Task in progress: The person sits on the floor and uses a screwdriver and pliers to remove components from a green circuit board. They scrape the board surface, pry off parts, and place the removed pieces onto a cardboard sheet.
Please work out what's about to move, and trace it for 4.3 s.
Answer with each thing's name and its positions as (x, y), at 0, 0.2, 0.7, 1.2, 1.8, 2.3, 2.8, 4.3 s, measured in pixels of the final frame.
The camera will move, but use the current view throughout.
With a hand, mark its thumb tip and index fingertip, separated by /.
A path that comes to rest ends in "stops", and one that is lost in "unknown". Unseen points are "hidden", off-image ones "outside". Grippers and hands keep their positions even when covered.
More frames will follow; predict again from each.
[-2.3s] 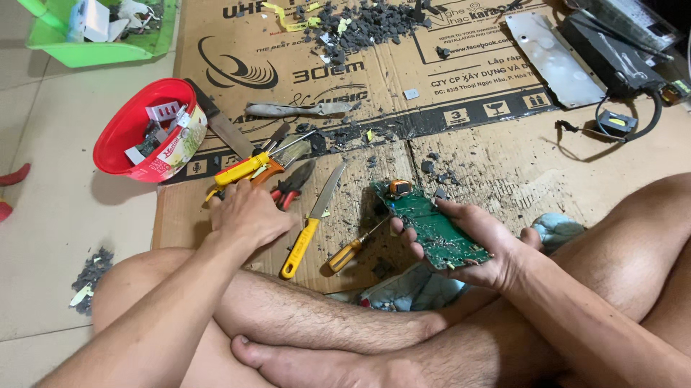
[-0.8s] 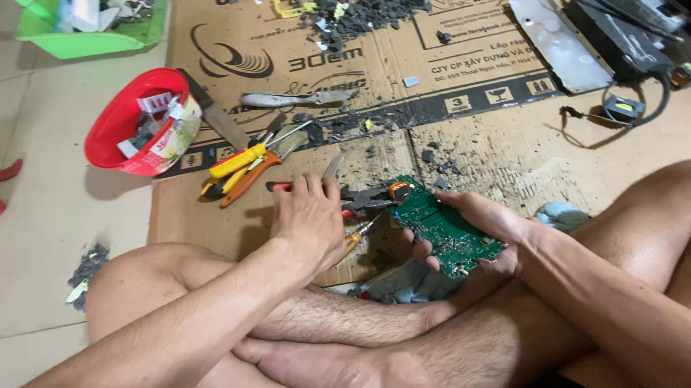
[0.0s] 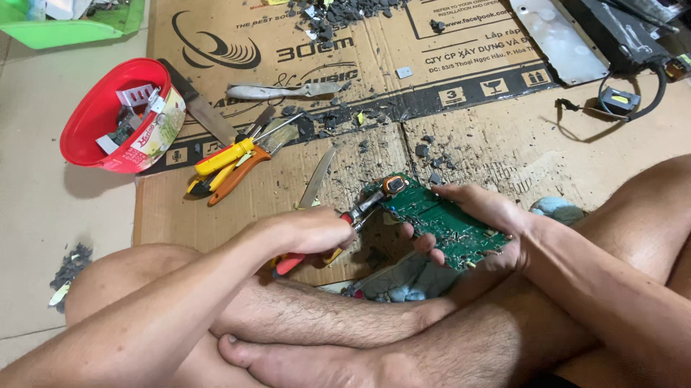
green circuit board: (441, 222) (441, 226) (435, 232) (447, 214) (440, 205) (430, 218) (402, 232) (426, 216)
red and black pliers: (343, 224) (343, 220) (343, 223) (335, 231) (339, 179) (337, 198) (342, 204) (354, 219)
left hand: (345, 255)/(328, 264) (335, 243)/(320, 222) (340, 246)/(322, 234) (350, 257)/(337, 250) (346, 211)/(321, 210) (333, 227)/(312, 200) (347, 242)/(323, 203) (356, 236)/(341, 250)
right hand: (425, 188)/(398, 221) (426, 196)/(396, 227) (416, 198)/(391, 234) (424, 186)/(394, 223) (430, 168)/(395, 194) (424, 177)/(391, 213) (411, 186)/(368, 217) (416, 192)/(389, 215)

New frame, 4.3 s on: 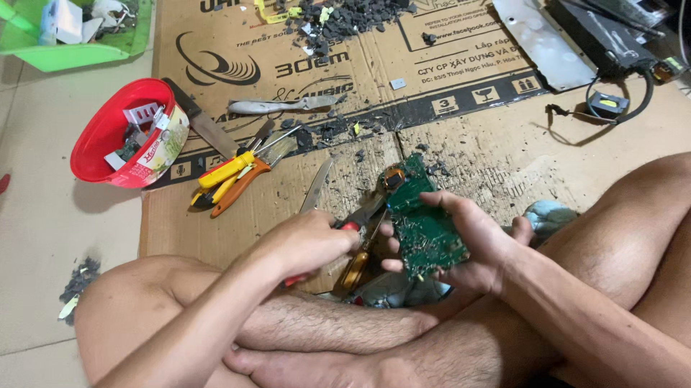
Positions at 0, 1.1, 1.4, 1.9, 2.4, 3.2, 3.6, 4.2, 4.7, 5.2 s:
green circuit board: (423, 219) (425, 211) (420, 212) (416, 204) (416, 206) (396, 225) (400, 235) (400, 228) (406, 226) (408, 226)
red and black pliers: (352, 223) (312, 215) (294, 215) stops
crumpled yellow tape strip: hidden hidden hidden hidden hidden (410, 171) (425, 167) (449, 161) stops
left hand: (354, 240)/(341, 254) (319, 232)/(297, 221) (352, 222)/(344, 217) (421, 243)/(403, 239) (407, 217)/(403, 226) (382, 238)/(382, 252) (384, 241)/(390, 253) (387, 245)/(391, 258) (391, 236)/(401, 249) (398, 244)/(396, 254)
right hand: (412, 196)/(387, 219) (427, 190)/(445, 204) (415, 196)/(428, 194) (402, 192)/(418, 188) (399, 180)/(407, 184) (418, 167)/(418, 162) (386, 210)/(388, 200) (401, 176)/(415, 181) (412, 193)/(413, 190) (404, 185)/(400, 191)

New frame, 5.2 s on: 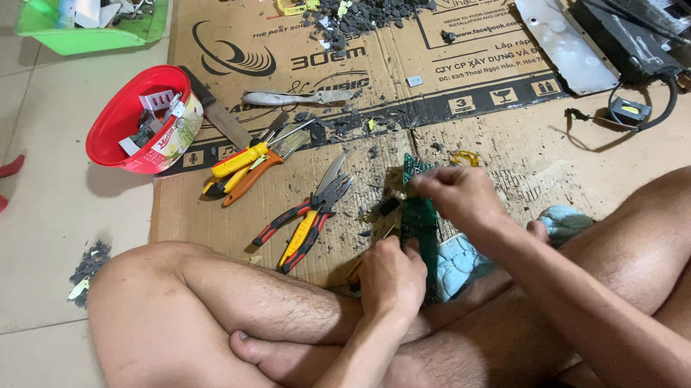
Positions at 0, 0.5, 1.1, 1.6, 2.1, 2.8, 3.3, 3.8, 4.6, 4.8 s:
green circuit board: (420, 224) (417, 226) (418, 228) (411, 206) (438, 210) (451, 196) (453, 159) (452, 164) (431, 172) (424, 175)
red and black pliers: (313, 209) (313, 209) (313, 209) (313, 209) (313, 209) (345, 213) (392, 209) (415, 219) (394, 208) (389, 219)
left hand: (408, 242)/(406, 252) (406, 235)/(411, 250) (411, 242)/(405, 254) (402, 222)/(410, 236) (338, 233)/(315, 199) (354, 236)/(336, 212) (394, 237)/(395, 243) (417, 258)/(419, 274) (400, 241)/(392, 242) (384, 264)/(393, 279)
right hand: (418, 183)/(414, 188) (420, 196)/(421, 164) (410, 192)/(412, 179) (429, 156)/(440, 175) (444, 177)/(413, 204) (482, 142)/(445, 189) (491, 112)/(502, 100) (492, 110)/(463, 133) (448, 117)/(446, 133) (447, 116)/(448, 128)

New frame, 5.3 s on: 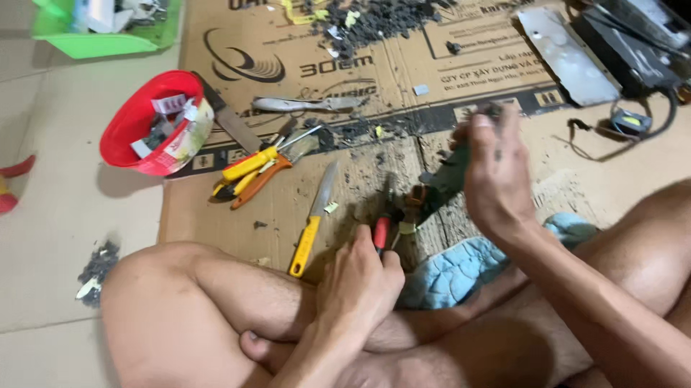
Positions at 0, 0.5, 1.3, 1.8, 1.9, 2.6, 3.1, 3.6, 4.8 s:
green circuit board: (451, 175) (482, 189) (444, 220) (440, 210) (442, 202) (431, 225) (430, 209) (423, 175) (469, 163)
red and black pliers: (383, 224) (351, 215) (353, 220) (353, 220) (353, 220) (353, 220) (356, 219) (289, 184) (301, 187)
yellow-handled knife: (314, 218) (314, 218) (328, 217) (325, 217) (326, 214) (315, 206) (279, 209) stops
orange-handled paintbrush: (275, 165) (275, 165) (275, 165) (275, 165) (275, 165) (275, 165) (275, 165) (275, 165) (261, 167)
left hand: (384, 253)/(375, 252) (358, 234)/(336, 210) (332, 232)/(315, 210) (332, 230)/(320, 223) (330, 236)/(318, 225) (324, 215)/(318, 208) (363, 251)/(341, 219) (292, 201)/(272, 182) (265, 185)/(255, 178)
right hand: (485, 118)/(468, 124) (587, 153)/(494, 158) (454, 208)/(400, 212) (451, 176)/(402, 188) (458, 173)/(417, 207) (435, 187)/(391, 213) (417, 198)/(445, 193) (408, 202)/(437, 156) (455, 180)/(481, 150)

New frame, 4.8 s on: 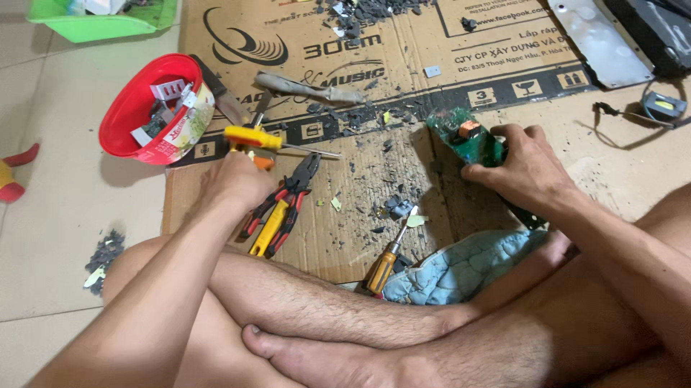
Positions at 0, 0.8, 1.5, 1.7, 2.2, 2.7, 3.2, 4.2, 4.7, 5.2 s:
green circuit board: (480, 153) (480, 154) (508, 139) (538, 121) (528, 133) (466, 168) (460, 173) (456, 169) (448, 174) (432, 184)
amber-handled screwdriver: (387, 259) (387, 259) (387, 259) (387, 259) (387, 259) (387, 259) (387, 259) (387, 259) (387, 259) (373, 102)
orange-handled paintbrush: (259, 162) (365, 86) (412, 113) (478, 155) (422, 153) (357, 106) (337, 175) (357, 194) (260, 103) (292, 117)
left hand: (265, 179)/(255, 172) (347, 115)/(340, 123) (405, 166)/(420, 163) (442, 176)/(453, 162) (390, 154)/(402, 158) (337, 122)/(348, 113) (308, 168)/(322, 170) (334, 185)/(350, 186) (318, 119)/(318, 100) (348, 107)/(355, 98)
right hand: (465, 172)/(493, 138) (462, 174)/(497, 139) (487, 146)/(532, 118) (520, 127)/(560, 112) (506, 141)/(541, 119) (449, 191)/(479, 148) (446, 196)/(474, 151) (443, 196)/(470, 153) (444, 198)/(458, 161) (433, 213)/(440, 179)

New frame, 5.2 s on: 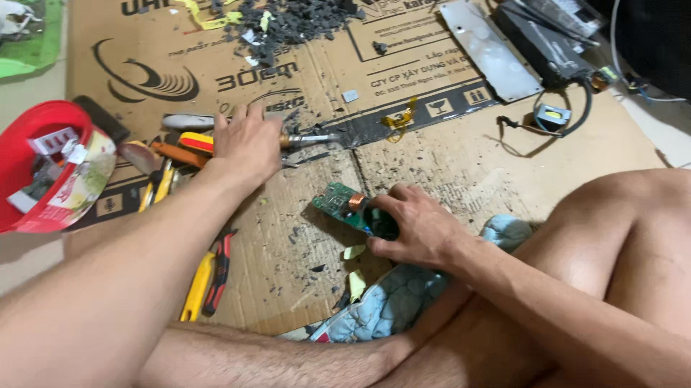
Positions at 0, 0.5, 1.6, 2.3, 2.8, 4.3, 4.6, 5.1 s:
green circuit board: (365, 216) (381, 226) (390, 270) (384, 275) (376, 277) (346, 228) stops
amber-handled screwdriver: (294, 140) (276, 229) (325, 260) (327, 262) (321, 267) (326, 236) stops
left hand: (270, 146)/(277, 134) (279, 238)/(281, 228) (315, 291)/(319, 268) (314, 280)/(328, 280) (306, 283)/(321, 280) (323, 247)/(326, 237) (315, 265)/(323, 245) (327, 252)/(332, 264)
right hand: (369, 246)/(373, 209) (342, 223)/(365, 206) (341, 268)/(372, 239) (344, 268)/(373, 235) (339, 277)/(370, 242) (335, 258)/(367, 213) stops

